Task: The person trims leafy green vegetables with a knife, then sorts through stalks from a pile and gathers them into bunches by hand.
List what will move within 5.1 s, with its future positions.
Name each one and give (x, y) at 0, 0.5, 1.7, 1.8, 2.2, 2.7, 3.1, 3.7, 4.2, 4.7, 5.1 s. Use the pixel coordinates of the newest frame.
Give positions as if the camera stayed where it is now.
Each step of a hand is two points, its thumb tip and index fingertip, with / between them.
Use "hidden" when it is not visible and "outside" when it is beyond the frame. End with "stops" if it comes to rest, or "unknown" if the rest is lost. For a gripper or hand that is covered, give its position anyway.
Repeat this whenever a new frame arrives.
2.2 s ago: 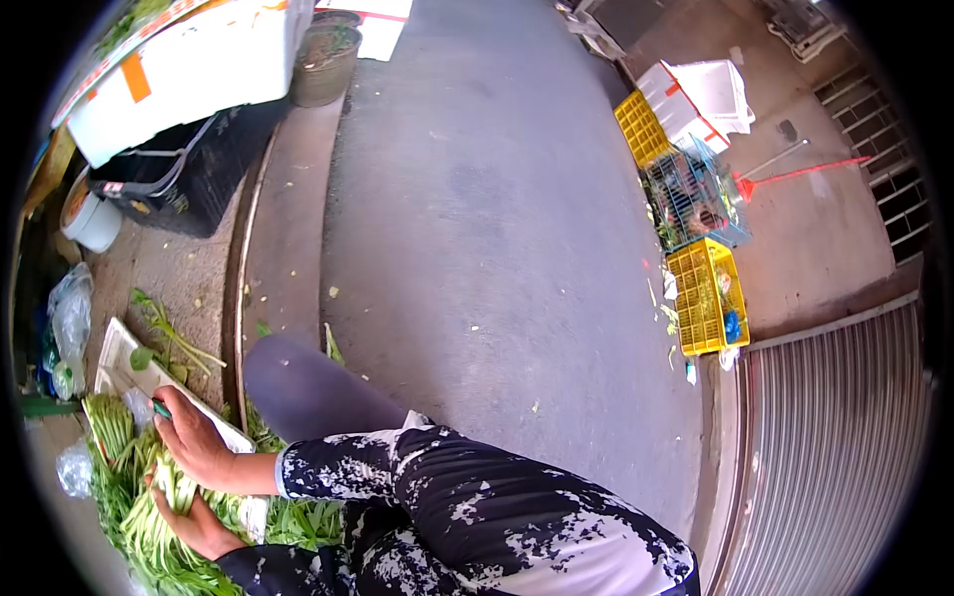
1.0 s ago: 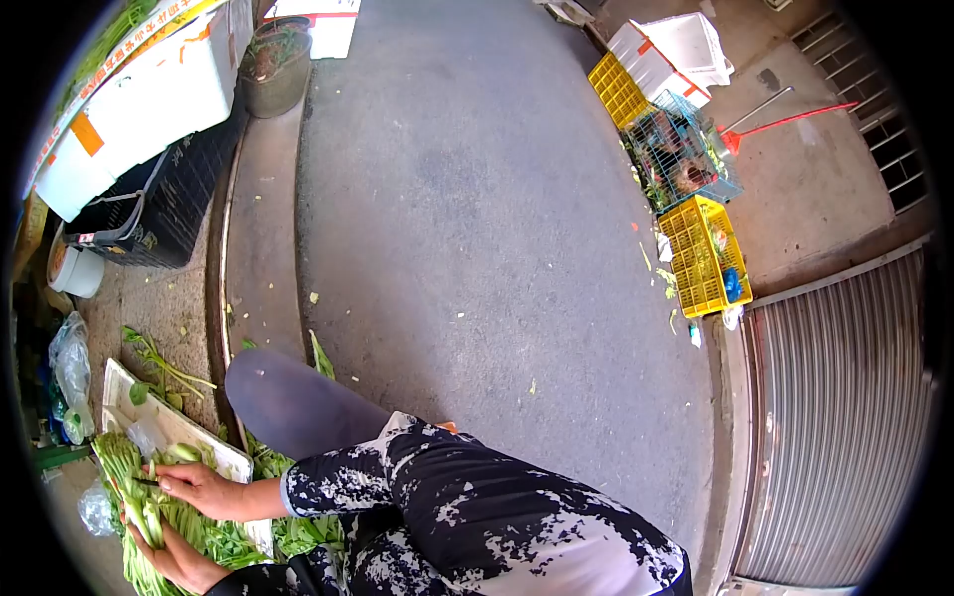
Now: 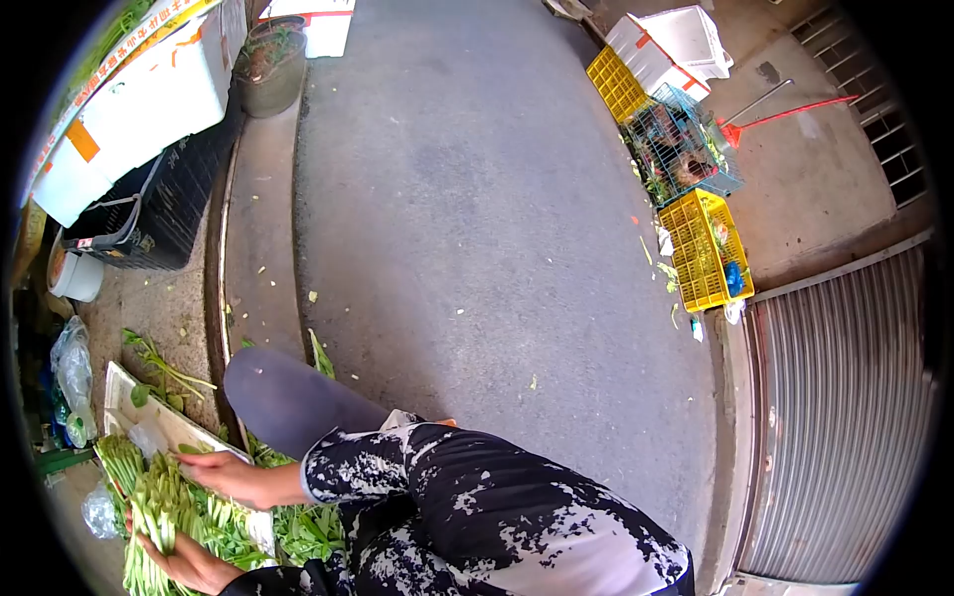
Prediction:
small knife with green handle: (179, 459) (161, 481) (236, 473) (210, 487) (173, 526) (199, 522) outside (180, 497) outside (250, 579) (207, 466)
bunch of leafy green stalks: (157, 529) (162, 547) (164, 566) (159, 579) (171, 569) (167, 587) outside outside hidden outside outside
left hand: (134, 535)/(125, 515) (149, 538)/(137, 523) (156, 570)/(140, 558) (170, 579)/(136, 574) (154, 564)/(141, 545) (164, 582)/(146, 562) (176, 595)/(158, 574) outside/(157, 589) outside outside outside
right hand: (192, 479)/(176, 464) (175, 496)/(158, 476) (243, 476)/(234, 467) (234, 499)/(222, 492) (183, 526)/(160, 511) (190, 510)/(175, 491) outside/(156, 543) (186, 499)/(161, 460) outside (244, 579)/(238, 571) (206, 463)/(215, 462)

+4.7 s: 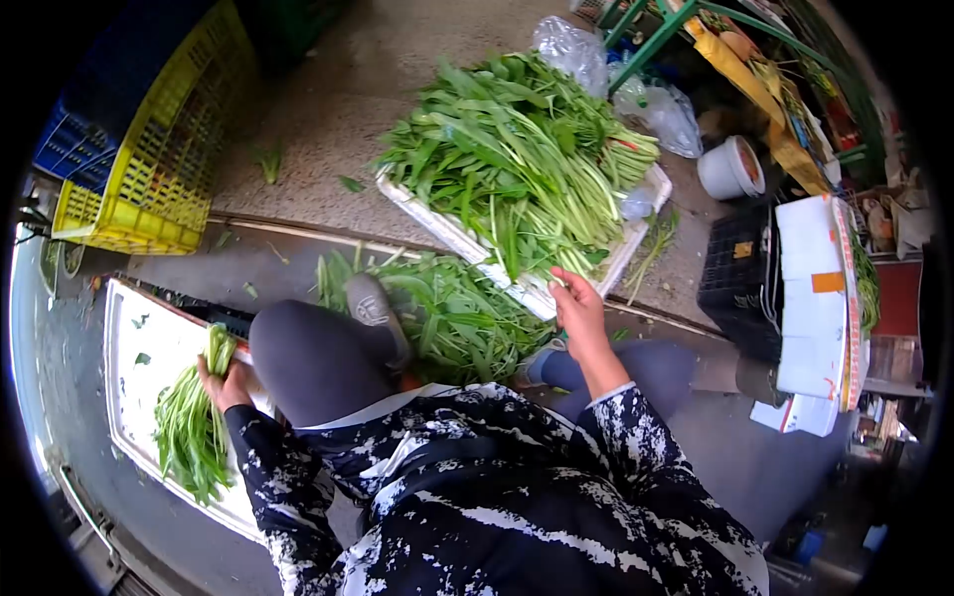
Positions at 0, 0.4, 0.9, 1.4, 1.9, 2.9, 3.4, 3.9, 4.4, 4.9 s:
small knife with green handle: (560, 305) (614, 292) (591, 290) (622, 304) stops
bunch of leafy green stalks: hidden hidden hidden hidden (518, 227) (502, 212) (491, 222) (491, 207) (456, 187) (512, 203)
left hand: (204, 355)/(205, 346) (195, 365)/(213, 361) (210, 366)/(207, 370) (520, 259)/(516, 252) (515, 258)/(518, 257) (518, 251)/(517, 250) (501, 253)/(506, 253) (505, 242)/(504, 244) (472, 228)/(480, 222) (532, 266)/(529, 264)
right hand: (549, 284)/(548, 272) (609, 285)/(603, 292) (585, 295)/(609, 289) (573, 240)/(580, 231) (547, 260)/(543, 263) (518, 301)/(518, 295) (522, 238)/(520, 251) (527, 332)/(532, 324) (602, 214)/(603, 210) (548, 280)/(545, 289)

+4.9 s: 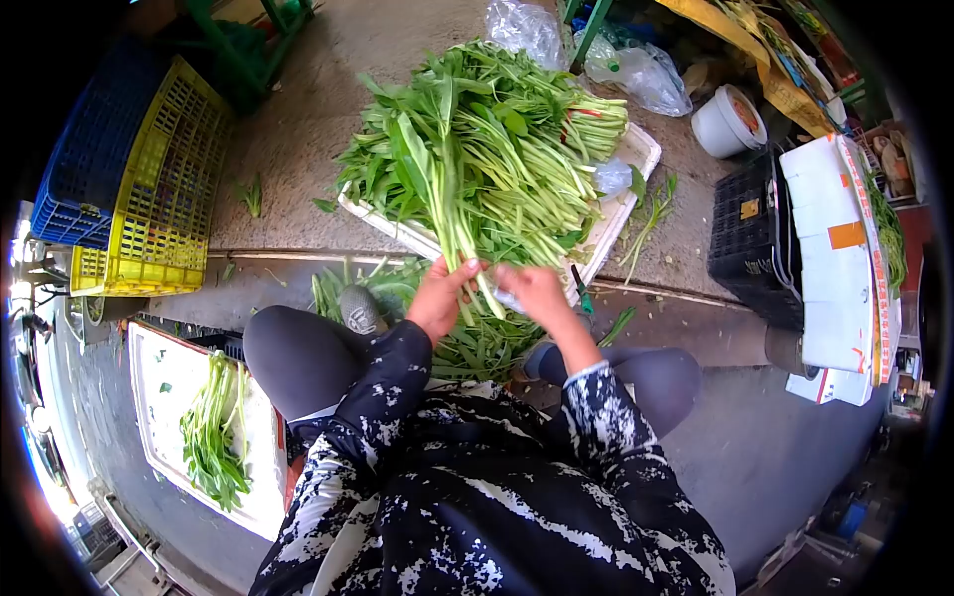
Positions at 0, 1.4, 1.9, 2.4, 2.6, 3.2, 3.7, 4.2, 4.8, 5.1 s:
bunch of leafy green stalks: (444, 201) (428, 233) (400, 230) (428, 223) (426, 220) (355, 210) (426, 221) (416, 229) (345, 227) (350, 234)
left hand: (475, 261)/(474, 260) (473, 275)/(469, 269) (444, 260)/(442, 256) (474, 262)/(471, 256) (470, 273)/(466, 263) (416, 250)/(402, 224) (467, 261)/(461, 249) (454, 270)/(456, 261) (368, 233)/(369, 213) (367, 239)/(373, 219)
right hand: (496, 273)/(502, 283) (493, 299)/(502, 299) (541, 210)/(546, 204) (490, 274)/(490, 271) (486, 286)/(486, 281) (507, 206)/(521, 207) (469, 282)/(479, 278) (464, 280)/(464, 267) (494, 296)/(513, 289) (531, 215)/(540, 210)

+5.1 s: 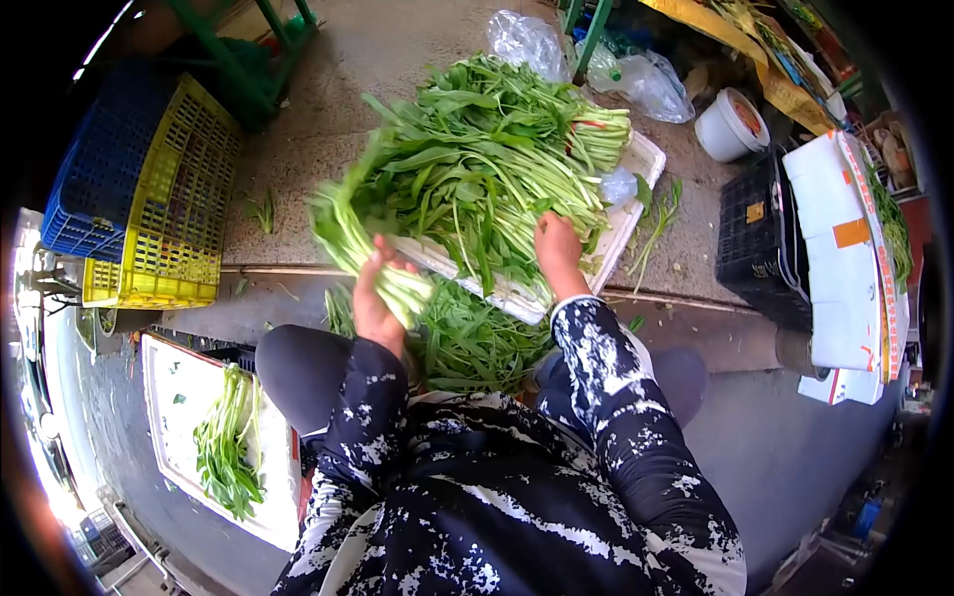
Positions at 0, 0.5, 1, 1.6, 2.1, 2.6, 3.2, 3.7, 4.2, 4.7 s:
bunch of leafy green stalks: (362, 250) (423, 260) (432, 276) (356, 267) (366, 266) (435, 284) (394, 267) (380, 255) (389, 253) (435, 266)
left hand: (379, 255)/(384, 235) (475, 291)/(472, 284) (480, 315)/(474, 295) (398, 269)/(398, 268) (401, 268)/(404, 269) (477, 295)/(484, 292) (427, 300)/(427, 273) (400, 265)/(402, 251) (438, 284)/(437, 266) (479, 299)/(487, 290)
right hand: (538, 228)/(547, 223) (498, 320)/(503, 313) (484, 297)/(485, 300) (563, 196)/(573, 175) (596, 183)/(600, 176) (510, 296)/(526, 275) (567, 221)/(563, 223) (547, 188)/(557, 167) (565, 202)/(579, 193) (496, 298)/(506, 276)

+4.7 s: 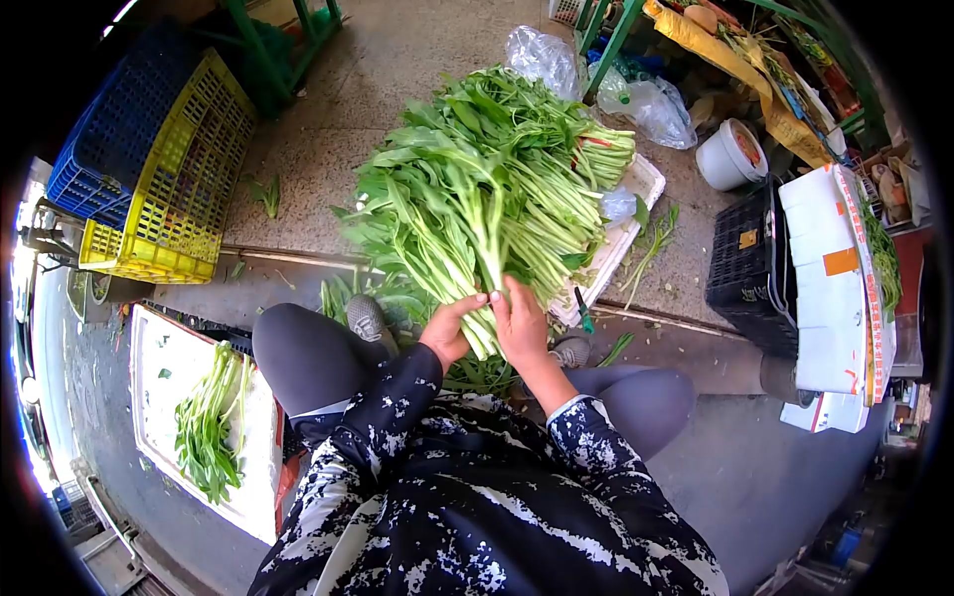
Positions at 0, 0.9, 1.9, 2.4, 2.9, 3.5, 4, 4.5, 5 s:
bunch of leafy green stalks: (440, 261) (367, 228) (425, 261) (448, 271) (442, 276) (439, 272) (427, 257) (387, 253) (410, 267)
left hand: (480, 296)/(487, 289) (373, 276)/(395, 245) (461, 291)/(466, 277) (474, 304)/(484, 291) (467, 309)/(478, 295) (468, 315)/(478, 289) (456, 329)/(461, 305) (393, 300)/(421, 276) (439, 305)/(458, 284)
right hand: (497, 295)/(508, 276) (534, 190)/(543, 169) (529, 249)/(543, 235) (553, 256)/(550, 258) (498, 302)/(504, 297) (539, 252)/(538, 254) (465, 272)/(462, 272) (553, 244)/(563, 237) (487, 299)/(490, 298)

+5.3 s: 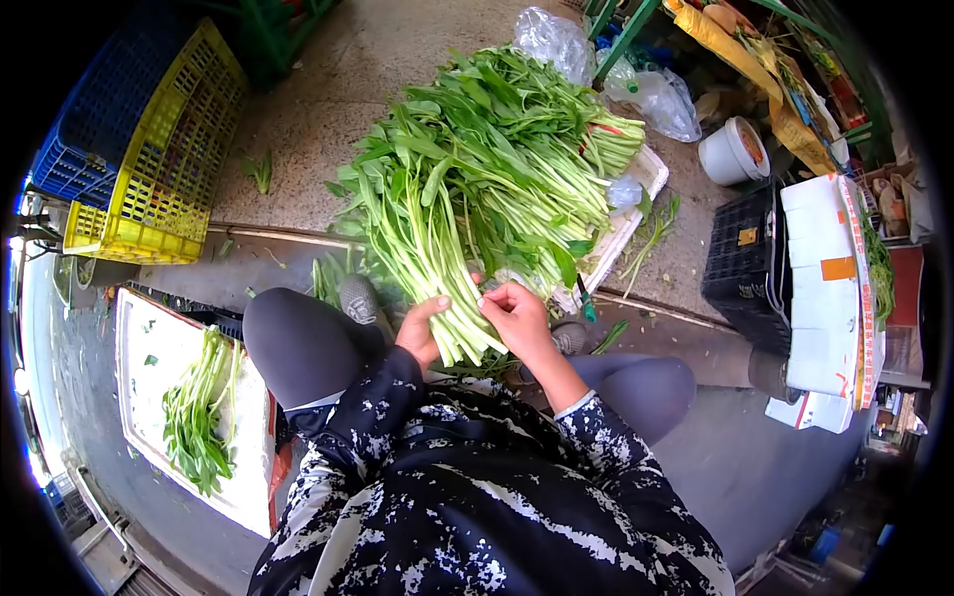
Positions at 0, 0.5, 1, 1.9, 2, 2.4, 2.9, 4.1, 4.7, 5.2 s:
bunch of leafy green stalks: (422, 256) (419, 258) (417, 247) (438, 245) (438, 246) (436, 246) (436, 261) (442, 258) (452, 239) (491, 237)
left hand: (449, 300)/(471, 277) (450, 306)/(465, 285) (431, 288)/(451, 258) (462, 292)/(479, 273) (465, 293)/(483, 275) (465, 292)/(477, 277) (461, 308)/(477, 290) (473, 298)/(483, 281) (486, 331)/(484, 313) (505, 290)/(515, 232)
right hand: (480, 301)/(486, 301) (464, 260)/(473, 262) (540, 257)/(544, 258) (506, 274)/(501, 254) (503, 284)/(499, 262) (493, 292)/(513, 284) (485, 262)/(483, 266) (518, 295)/(509, 280) (479, 279)/(489, 267) (587, 300)/(587, 305)

